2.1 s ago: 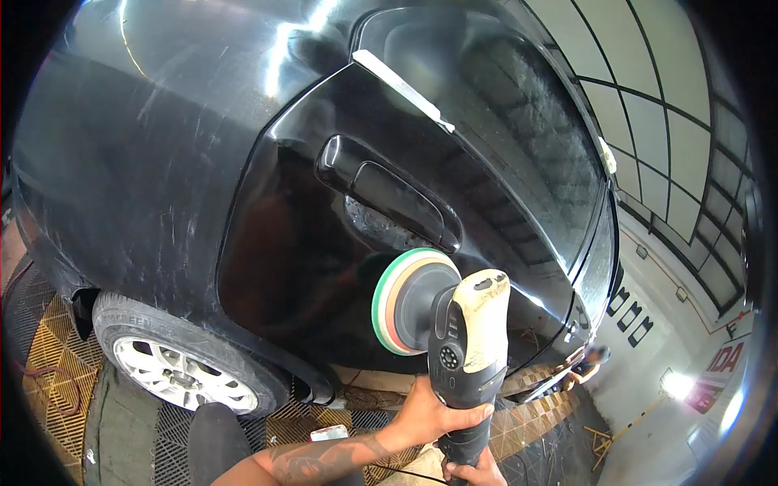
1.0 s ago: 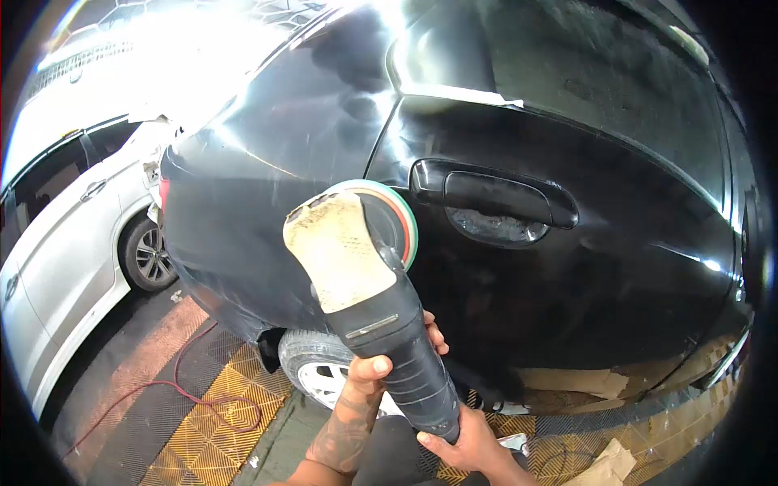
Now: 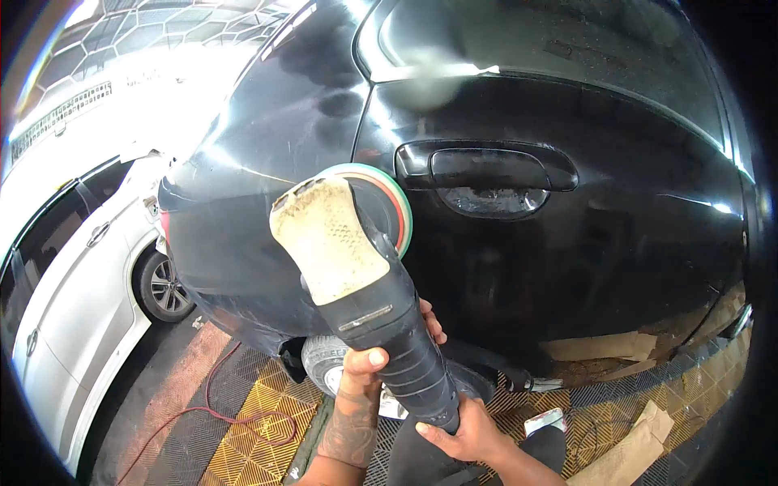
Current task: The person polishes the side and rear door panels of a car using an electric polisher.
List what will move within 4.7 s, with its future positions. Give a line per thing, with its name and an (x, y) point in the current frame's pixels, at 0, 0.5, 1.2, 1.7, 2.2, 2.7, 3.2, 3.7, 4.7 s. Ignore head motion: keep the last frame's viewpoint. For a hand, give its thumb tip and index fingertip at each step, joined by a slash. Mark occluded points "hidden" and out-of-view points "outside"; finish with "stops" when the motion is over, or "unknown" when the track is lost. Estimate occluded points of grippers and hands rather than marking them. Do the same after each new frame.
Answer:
black electric polisher with green pad: (365, 304) (349, 285) (345, 275) (369, 314) (368, 312) (366, 310) (364, 306) (363, 301) (374, 315)
left hand: (378, 361)/(422, 299) (358, 343)/(408, 287) (357, 334)/(405, 283) (383, 372)/(426, 324) unknown
right hand: (420, 427)/(426, 400) (404, 421)/(416, 388) (397, 423)/(410, 387) (556, 481)/(557, 480) unknown

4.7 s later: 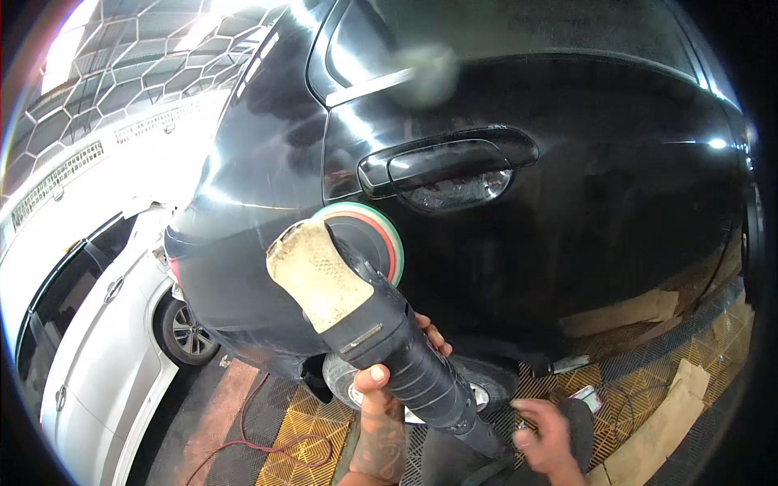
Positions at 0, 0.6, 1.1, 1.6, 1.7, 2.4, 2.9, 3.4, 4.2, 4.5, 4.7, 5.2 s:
black electric polisher with green pad: (357, 318) (331, 297) (375, 323) (537, 309) (556, 309) (419, 345) (576, 325) (438, 362) (458, 388) (562, 385) (573, 386) (594, 365)
left hand: (380, 374)/(419, 317) (320, 350)/(387, 304) (390, 379)/(436, 328) (544, 383)/(556, 336) (560, 380)/(566, 337) (438, 401)/(461, 351) (572, 394)/(573, 358) (476, 419)/(485, 374) (488, 442)/(495, 404) (552, 427)/(550, 397) (560, 425)/(557, 398) (585, 411)/(580, 385)
right hand: (517, 434)/(524, 406) (422, 439)/(434, 394) (444, 445)/(464, 413) (504, 443)/(511, 432) (507, 441)/(511, 439) (455, 442)/(471, 417) (509, 433)/(518, 420) (470, 445)/(481, 424) (467, 451)/(473, 436) (478, 449)/(487, 438) (482, 449)/(492, 437) (510, 437)/(519, 428)

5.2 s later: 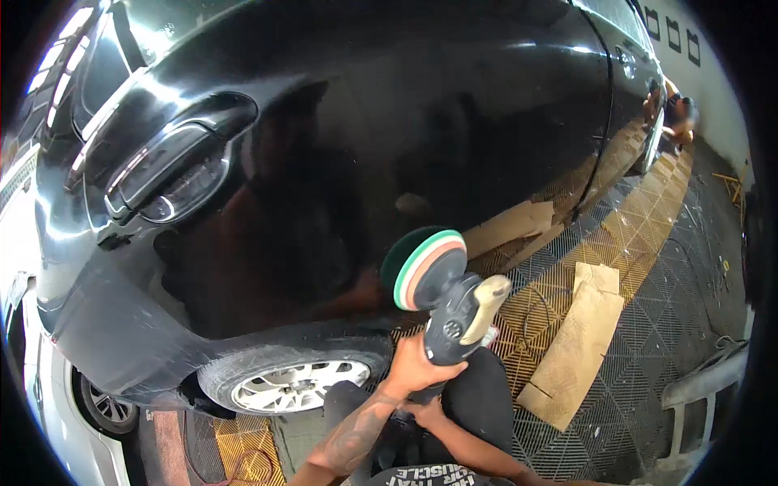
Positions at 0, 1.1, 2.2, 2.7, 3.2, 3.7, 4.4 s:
black electric polisher with green pad: (457, 309) (384, 226) (100, 314) (130, 299) (152, 285) (154, 288) (156, 258)
left hand: (459, 365)/(444, 338) (417, 322)/(402, 267) (96, 358)/(122, 304) (113, 366)/(162, 298) (137, 369)/(185, 293) (148, 372)/(194, 296) (144, 345)/(219, 267)
right hand: (399, 403)/(403, 391) (413, 364)/(421, 342) (216, 435)/(221, 394) (255, 464)/(257, 411) (272, 451)/(269, 407) (278, 456)/(273, 411) (305, 456)/(302, 424)

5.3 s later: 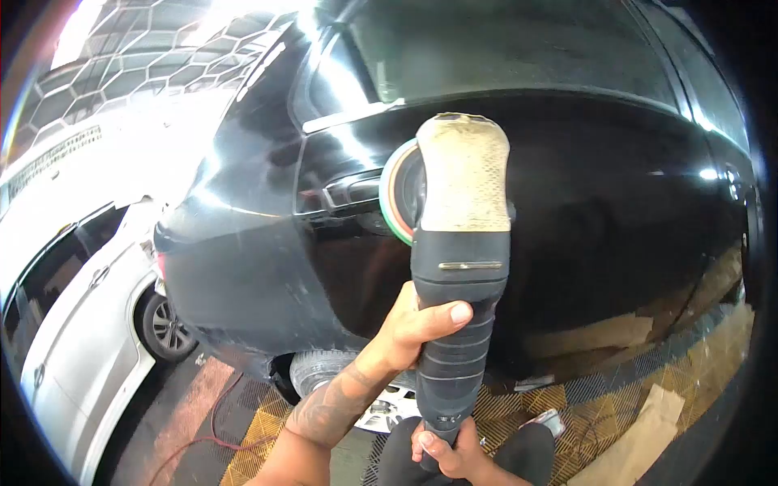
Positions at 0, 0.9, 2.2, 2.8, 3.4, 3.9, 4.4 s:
black electric polisher with green pad: (458, 262) (311, 314) (558, 334) (440, 392) (460, 355) (441, 335) (404, 379)
left hand: (463, 308)/(480, 286) (305, 355)/(358, 322) outside outside outside outside (418, 419)/(420, 373)
right hand: (417, 436)/(417, 432) (373, 442)/(381, 409) (481, 434)/(488, 409) (415, 432)/(420, 420) (403, 436)/(412, 414) (388, 443)/(393, 433) (407, 469)/(415, 454)

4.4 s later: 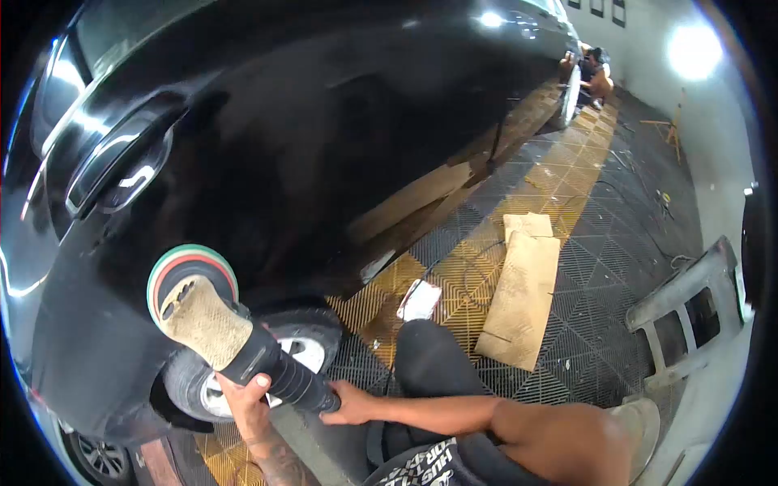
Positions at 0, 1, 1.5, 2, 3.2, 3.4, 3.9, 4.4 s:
black electric polisher with green pad: (237, 343) (221, 333) (231, 339) (224, 338) (268, 323) (283, 305) (288, 312) (280, 318)
long brown cardboard sheet: (519, 294) (521, 291) (518, 303) (528, 373) (512, 335) stops
left hand: (259, 373)/(237, 329) (219, 358)/(222, 306) (213, 359)/(221, 309) (222, 365)/(238, 319) (256, 332)/(260, 291) (257, 310)/(264, 271) (256, 317)/(271, 275) (279, 326)/(287, 293)
right hand: (320, 418)/(316, 400) (521, 354)/(544, 358) (524, 370)/(526, 372) (520, 456)/(526, 455) (492, 328)/(500, 310) (487, 325)/(492, 307) (490, 320)/(494, 305) (512, 310)/(516, 296)

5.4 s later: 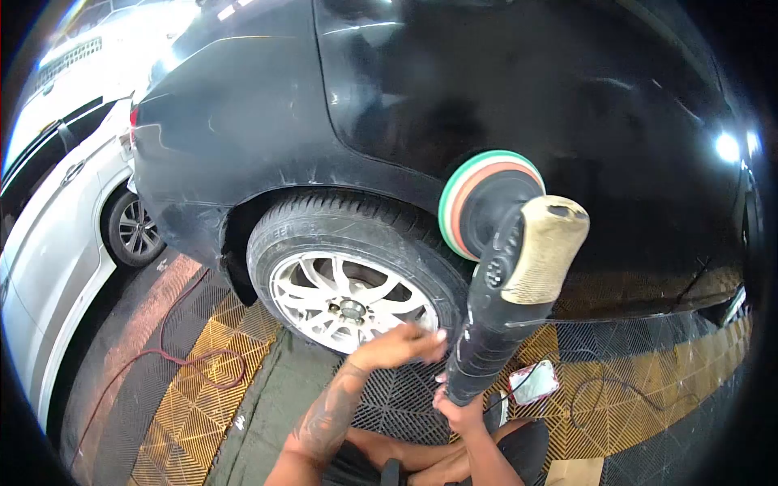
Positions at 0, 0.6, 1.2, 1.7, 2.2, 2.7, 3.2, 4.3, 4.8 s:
black electric polisher with green pad: (508, 273) (498, 257) (462, 241) (470, 248) (427, 235) (464, 258) (360, 203) (301, 76) (311, 86)
left hand: (440, 352)/(440, 354) (405, 452)/(407, 448) (429, 485)/(437, 459) (419, 484)/(434, 469) outside/(421, 478) (412, 386)/(414, 360) (330, 66)/(340, 51) outside outside
right hand: (435, 396)/(440, 380) (429, 388)/(433, 373) (410, 386)/(413, 384) (419, 384)/(420, 378) (402, 371)/(408, 366) (425, 382)/(430, 384) (404, 354)/(413, 334) (391, 272)/(398, 224) (393, 286)/(403, 240)

